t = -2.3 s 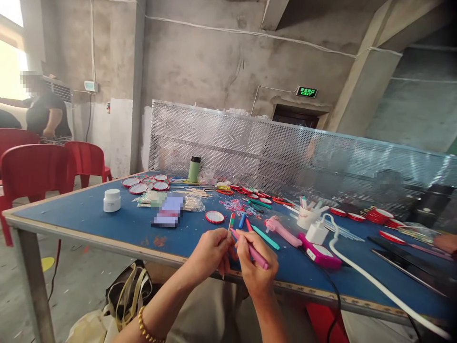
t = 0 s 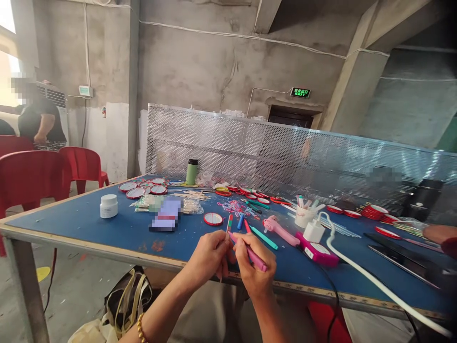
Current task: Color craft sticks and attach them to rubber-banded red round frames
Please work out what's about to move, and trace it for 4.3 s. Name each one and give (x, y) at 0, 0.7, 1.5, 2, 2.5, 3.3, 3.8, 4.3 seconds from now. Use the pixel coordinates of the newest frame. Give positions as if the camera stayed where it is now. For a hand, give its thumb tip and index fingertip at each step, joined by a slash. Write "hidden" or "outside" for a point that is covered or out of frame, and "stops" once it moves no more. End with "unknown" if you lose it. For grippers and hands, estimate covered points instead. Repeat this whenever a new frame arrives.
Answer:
pink marker: (248, 252) (254, 250) (255, 249) (254, 251) (278, 249) (284, 225) (256, 227) (248, 226)
left hand: (237, 237)/(231, 252) (237, 237)/(230, 253) (237, 239)/(230, 253) (237, 237)/(231, 252) (234, 235)/(231, 244) (237, 235)/(230, 236) (228, 232)/(223, 239) (227, 232)/(223, 239)
right hand: (242, 239)/(233, 242) (241, 238)/(233, 237) (242, 238)/(233, 238) (241, 239)/(233, 240) (253, 239)/(248, 239) (274, 224)/(268, 211) (258, 228)/(252, 225) (258, 239)/(253, 235)

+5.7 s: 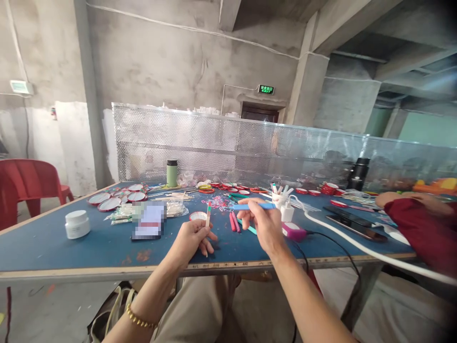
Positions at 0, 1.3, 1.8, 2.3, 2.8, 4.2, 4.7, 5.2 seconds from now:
blue marker: (253, 207) (233, 235) (233, 235) (233, 234) (233, 234) (235, 236) (234, 236) (238, 232)
left hand: (216, 226)/(213, 230) (220, 229)/(216, 239) stops
right hand: (248, 201)/(239, 205) (220, 226)/(215, 229) (220, 227)/(215, 229) (220, 226)/(216, 228) (221, 225)/(217, 229) (222, 225)/(217, 229) (222, 226)/(218, 231) (224, 225)/(222, 221)

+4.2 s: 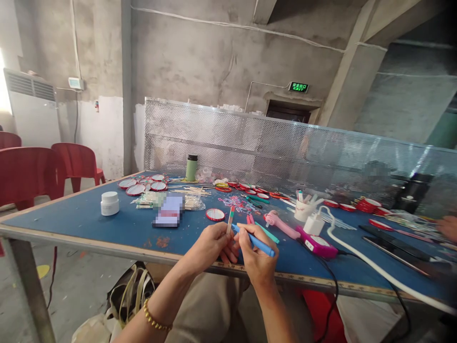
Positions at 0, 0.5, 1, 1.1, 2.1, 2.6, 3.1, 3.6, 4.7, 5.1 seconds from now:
right hand: (243, 228)/(236, 230) (242, 228)/(237, 233) (245, 228)/(242, 222) (246, 228)/(241, 224) (245, 226)/(240, 229) (244, 226)/(240, 227) (244, 227)/(239, 228) (243, 228)/(239, 229) (241, 229)/(235, 232) (241, 229)/(236, 231)

